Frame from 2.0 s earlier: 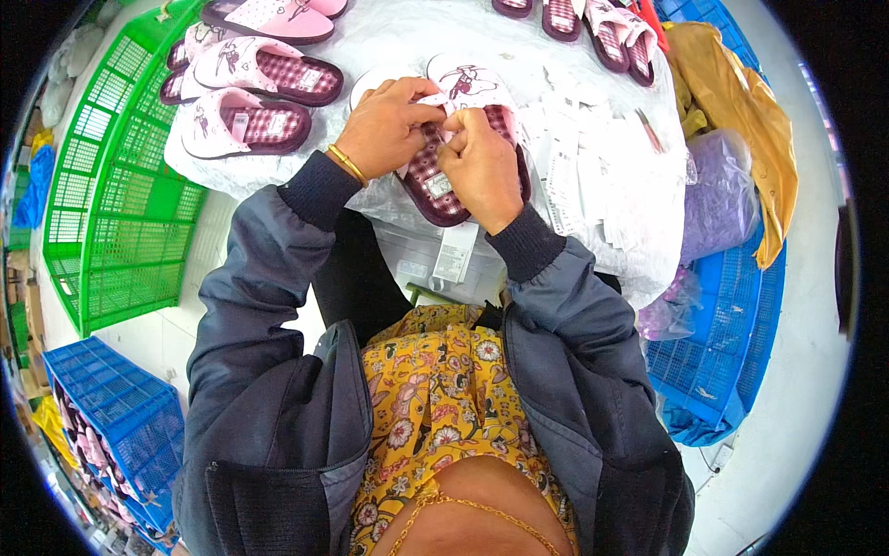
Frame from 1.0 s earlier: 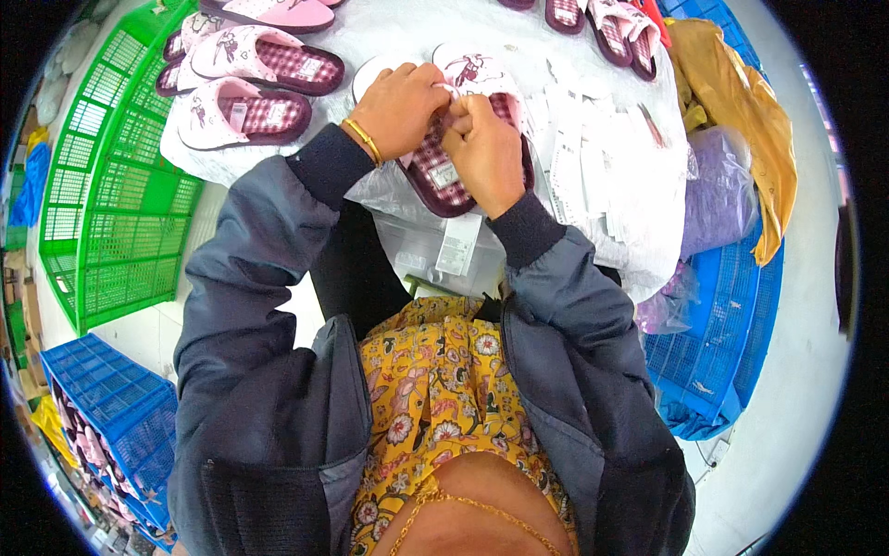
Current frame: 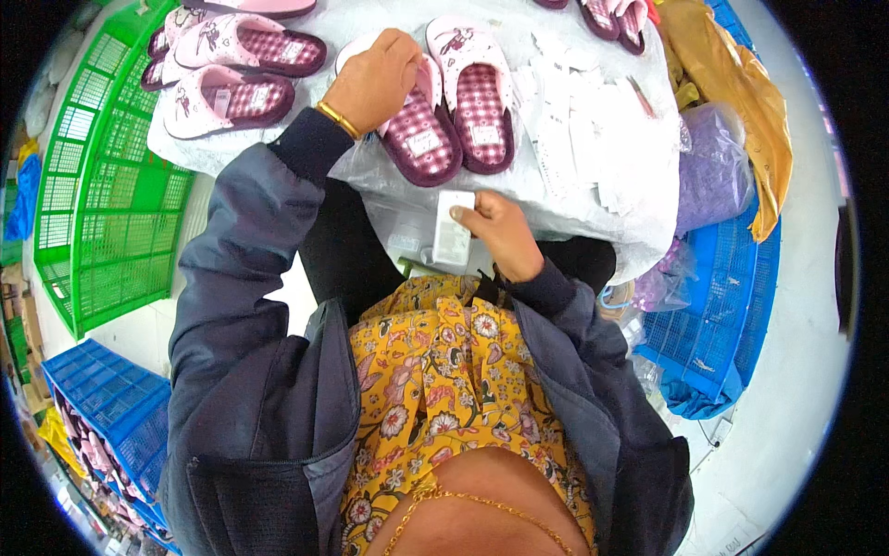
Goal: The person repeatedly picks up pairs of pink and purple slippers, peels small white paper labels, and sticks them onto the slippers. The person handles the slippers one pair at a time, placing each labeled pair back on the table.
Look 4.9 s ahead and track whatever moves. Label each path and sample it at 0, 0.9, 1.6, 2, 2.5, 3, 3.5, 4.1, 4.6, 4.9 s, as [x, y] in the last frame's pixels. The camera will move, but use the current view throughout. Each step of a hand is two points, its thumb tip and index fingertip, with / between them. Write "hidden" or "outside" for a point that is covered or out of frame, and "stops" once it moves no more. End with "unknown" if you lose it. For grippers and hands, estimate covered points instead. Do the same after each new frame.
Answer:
pink slipper with plaid insole: [410, 118] [395, 87] stops
white and pink tag bundle: [453, 228] [471, 126] [471, 135] [470, 137] [472, 143] [474, 146] [480, 152] stops
left hand: [415, 64]/[414, 57] [424, 85]/[426, 86] [443, 113]/[447, 106] [440, 110]/[443, 101] [446, 121]/[445, 111] [444, 124]/[442, 118] stops
right hand: [453, 210]/[469, 224] [479, 132]/[480, 112] [472, 116]/[477, 114] [471, 122]/[473, 113] [464, 122]/[465, 111] [457, 131]/[465, 123] [460, 131]/[461, 122] [462, 124]/[465, 115] stops

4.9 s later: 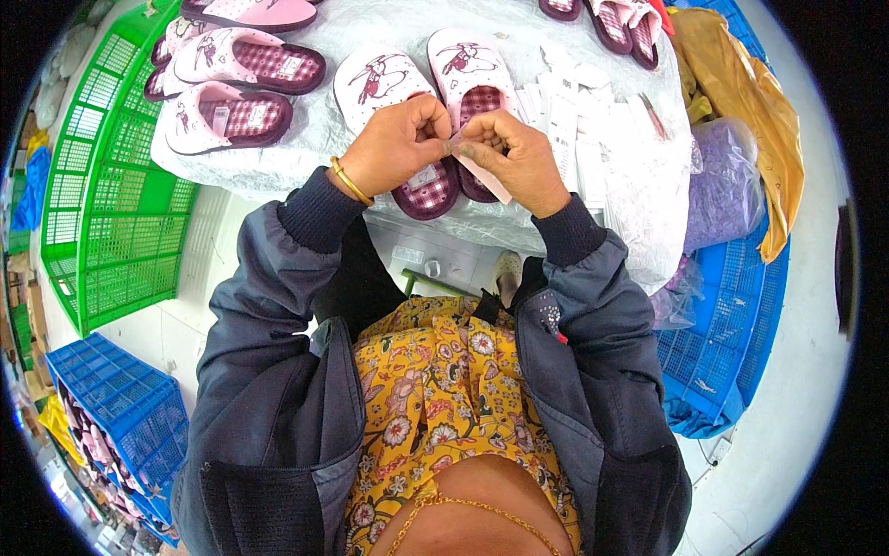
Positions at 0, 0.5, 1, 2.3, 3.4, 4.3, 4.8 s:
pink slipper with plaid insole: [392, 108] [392, 108] [392, 108] outside hidden hidden hidden
pink slipper with plaid insole: [475, 100] [475, 100] [475, 100] outside hidden hidden hidden
pink slipper with plaid insole: [611, 24] [611, 24] [611, 24] [611, 24] [619, 26] [402, 118] [402, 118]
pink slipper with plaid insole: [645, 35] [645, 35] [645, 35] hidden [659, 29] [479, 107] [479, 107]
left hand: [448, 148]/[439, 137] [449, 148]/[445, 135] [445, 151]/[443, 147] [337, 100]/[330, 91] [323, 120]/[319, 109] [325, 94]/[327, 88] [331, 93]/[330, 94]
right hand: [462, 149]/[467, 137] [468, 149]/[465, 136] [460, 160]/[462, 143] outside [639, 17]/[647, 16] [541, 108]/[552, 92] [589, 129]/[599, 110]

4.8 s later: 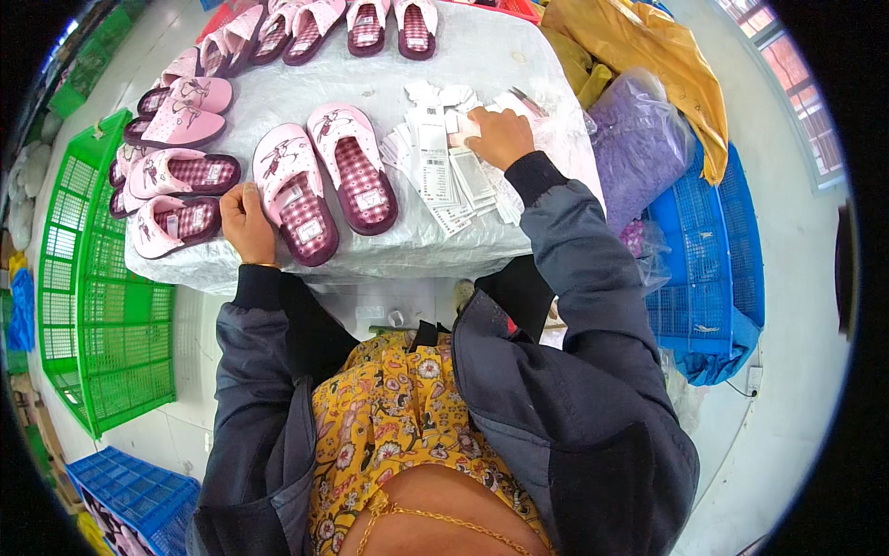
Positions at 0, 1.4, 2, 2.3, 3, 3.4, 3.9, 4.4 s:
pink paper tag: [468, 128] hidden [398, 176] [394, 202] [466, 172] [493, 177] [491, 178] [493, 206]
left hand: [248, 187]/[249, 189] [286, 172]/[276, 159] [394, 195]/[388, 188] [396, 194]/[397, 199] [483, 159]/[488, 160] [513, 167]/[515, 168] [506, 167]/[507, 171] [494, 198]/[497, 200]
right hand: [472, 141]/[476, 120] [468, 100]/[485, 98] [484, 160]/[487, 150] [515, 209]/[520, 198] [506, 230]/[508, 214] [498, 234]/[500, 227] [517, 267]/[516, 262] [523, 251]/[530, 246]

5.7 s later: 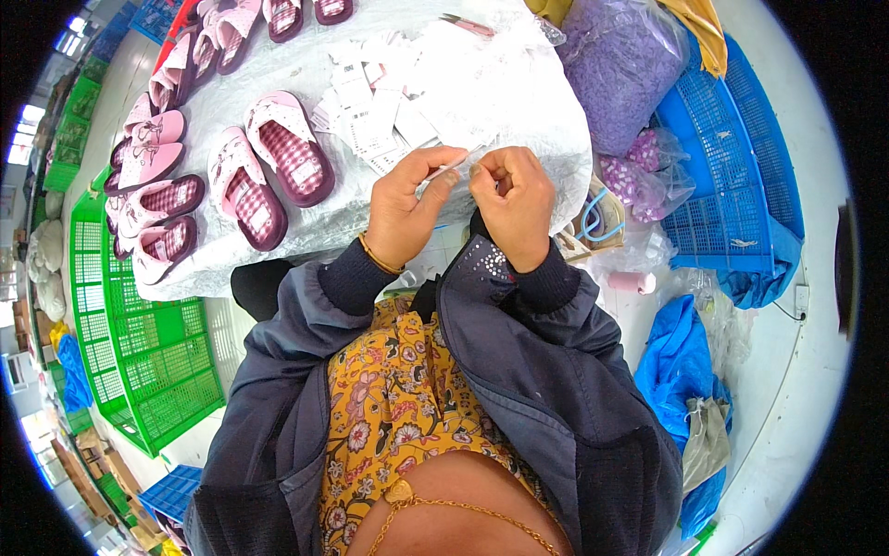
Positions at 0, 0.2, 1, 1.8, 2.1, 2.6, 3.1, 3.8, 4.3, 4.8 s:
pink paper tag: [447, 168] [459, 173] [445, 192] hidden hidden hidden hidden hidden hidden hidden
long white barcode label: hidden hidden [371, 132] [371, 132] [370, 131] [349, 137] [354, 177] [349, 222] [364, 240] [363, 233]
left hand: [450, 179]/[457, 157] [451, 181]/[463, 160] [435, 208]/[435, 191] [366, 159]/[355, 121] [357, 153]/[363, 139] [329, 162]/[333, 149] [359, 232]/[363, 224] [355, 227]/[357, 212] [360, 220]/[353, 204] [358, 205]/[359, 203]
right hand: [480, 173]/[490, 173] [478, 171]/[488, 170] [461, 199]/[465, 186] [439, 199]/[431, 189] [445, 193]/[438, 185] [430, 186]/[427, 179] [378, 171]/[374, 172] [373, 203]/[366, 194] [384, 213]/[380, 202] [392, 208]/[389, 189]

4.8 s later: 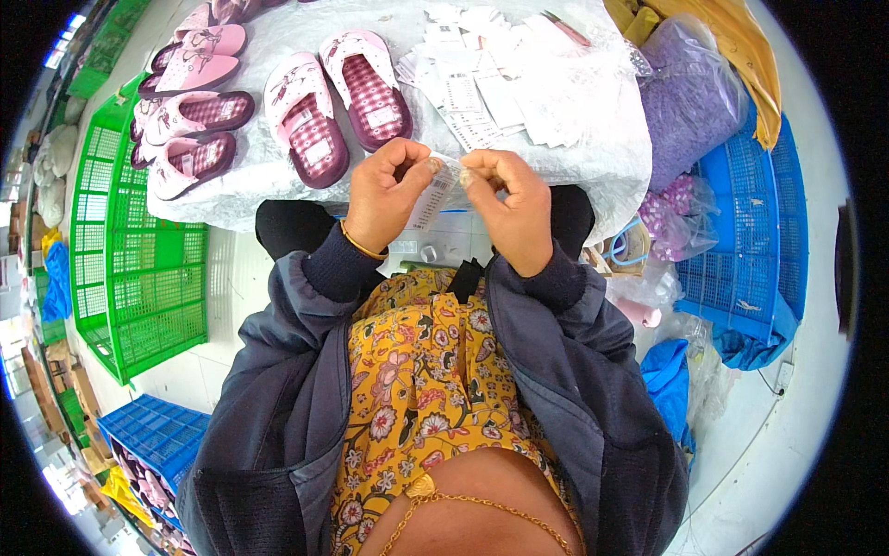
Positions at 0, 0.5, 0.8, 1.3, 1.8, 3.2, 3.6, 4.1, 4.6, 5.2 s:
long white barcode label: [436, 195] [455, 186] [449, 190] [461, 190] [482, 189] [504, 167] [489, 211] [507, 198] [497, 212] [506, 215]
small white paper label: hidden hidden hidden hidden [448, 43] [494, 125] [498, 146] [490, 159] hidden hidden
small white paper label: hidden hidden hidden hidden hidden hidden hidden [452, 5] [439, 8] [461, 34]
left hand: [433, 166]/[432, 164] [442, 177]/[440, 178] [438, 181]/[440, 183] [465, 109]/[469, 85] [454, 57]/[446, 45] [483, 139]/[477, 128] [487, 153]/[488, 142] [481, 158]/[475, 155] [442, 16]/[427, 2] [430, 16]/[425, 17]
right hand: [470, 179]/[471, 158] [462, 184]/[464, 171] [458, 196]/[461, 185] [480, 177]/[482, 169] [493, 178]/[494, 171] [517, 140]/[506, 127] [508, 155]/[506, 147] [497, 173]/[503, 157] [496, 174]/[496, 162] [502, 180]/[503, 168]

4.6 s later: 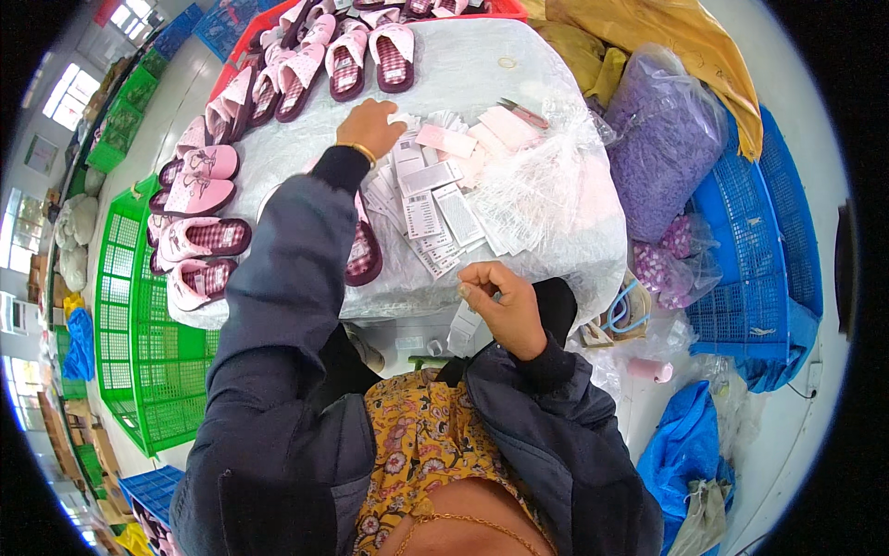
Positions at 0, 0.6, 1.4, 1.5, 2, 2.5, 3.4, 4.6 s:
pink slipper with plaid insole: [360, 243] [360, 243] [360, 243] [360, 243] [360, 243] [360, 243] [324, 219] [327, 219]
long white barcode label: [465, 328] [474, 329] [466, 321] [465, 320] [459, 325] [410, 326] [384, 317] [380, 316]
small white paper label: [400, 122] [415, 156] [449, 235] [450, 238] [443, 275] hidden hidden hidden
left hand: [407, 127]/[394, 112] [399, 125]/[396, 126] [435, 236]/[434, 231] [438, 241]/[437, 236] [434, 264]/[439, 264] [400, 289]/[400, 283] [325, 217]/[335, 208] [340, 211]/[341, 202]
right hand: [464, 289]/[464, 277] [472, 293]/[473, 281] [455, 245]/[464, 220] [455, 246]/[462, 226] [449, 278]/[453, 265] [414, 304]/[415, 294] [345, 237]/[355, 219] [340, 230]/[357, 218]

